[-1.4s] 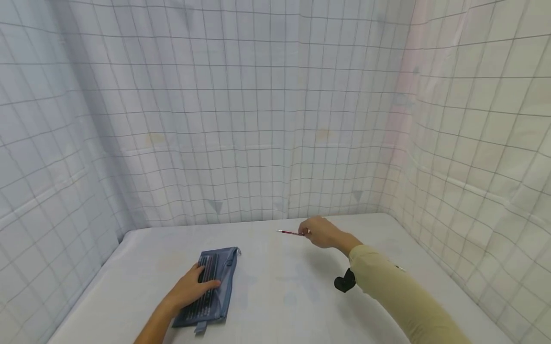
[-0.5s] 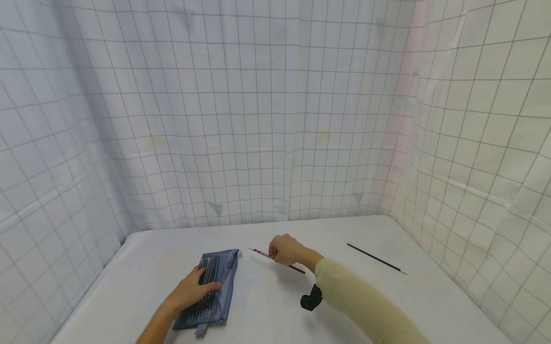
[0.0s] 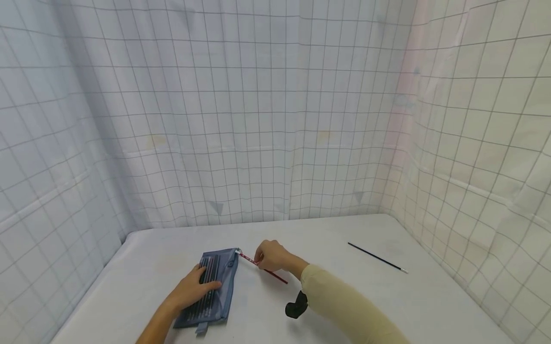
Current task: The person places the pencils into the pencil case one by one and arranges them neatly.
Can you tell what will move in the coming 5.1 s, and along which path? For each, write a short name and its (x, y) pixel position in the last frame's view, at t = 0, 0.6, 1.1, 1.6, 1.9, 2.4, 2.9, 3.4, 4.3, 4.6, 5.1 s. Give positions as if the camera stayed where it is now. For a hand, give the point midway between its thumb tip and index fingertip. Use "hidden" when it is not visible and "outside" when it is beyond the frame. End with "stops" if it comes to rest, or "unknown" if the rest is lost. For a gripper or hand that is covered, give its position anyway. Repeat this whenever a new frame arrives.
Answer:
red pencil: (262, 268) (257, 276) (250, 280) (237, 285) (227, 287) hidden hidden hidden hidden hidden hidden
right hand: (248, 265) (245, 270) (238, 274) (225, 276) (219, 275) (215, 273) (220, 271) (226, 266) (245, 265) (258, 260) (285, 250)

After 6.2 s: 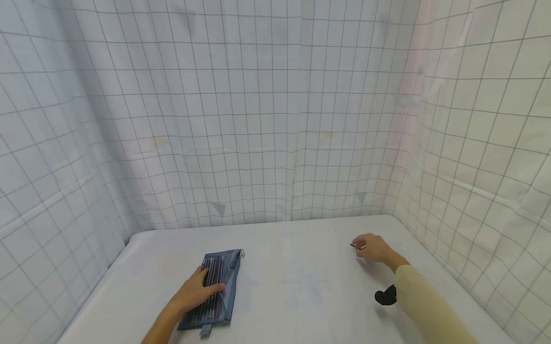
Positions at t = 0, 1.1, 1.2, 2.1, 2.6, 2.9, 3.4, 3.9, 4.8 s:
dark blue pencil: (373, 255) (373, 256) (371, 253) (333, 252) (326, 254) (319, 256) (305, 258) (280, 265) (235, 281)
right hand: (346, 250) (358, 254) (356, 253) (316, 251) (307, 251) (301, 253) (287, 255) (264, 261) (225, 269)

